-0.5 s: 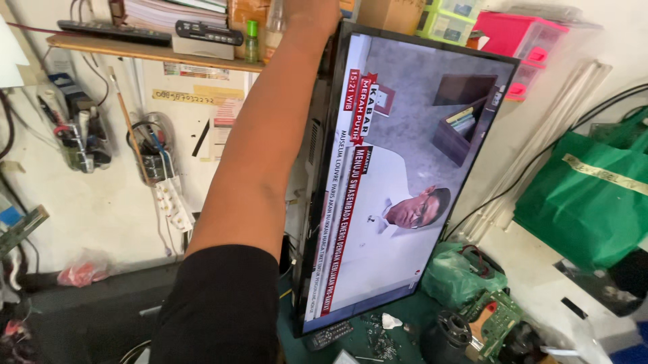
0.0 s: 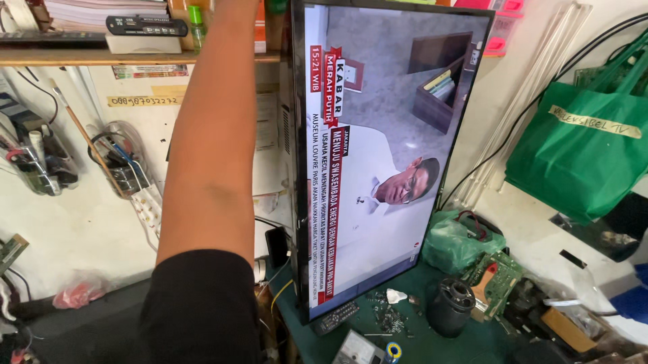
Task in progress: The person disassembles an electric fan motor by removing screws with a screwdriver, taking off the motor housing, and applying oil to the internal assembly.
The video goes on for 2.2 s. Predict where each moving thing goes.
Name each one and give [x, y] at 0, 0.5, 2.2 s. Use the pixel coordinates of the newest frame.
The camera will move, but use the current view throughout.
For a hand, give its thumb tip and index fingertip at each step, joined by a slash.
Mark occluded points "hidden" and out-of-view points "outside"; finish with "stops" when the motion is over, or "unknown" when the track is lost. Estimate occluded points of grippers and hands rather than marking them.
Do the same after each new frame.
small brown oil bottle with green and red top: hidden [352, 234] outside
right hand: [487, 342]/[472, 351] outside outside

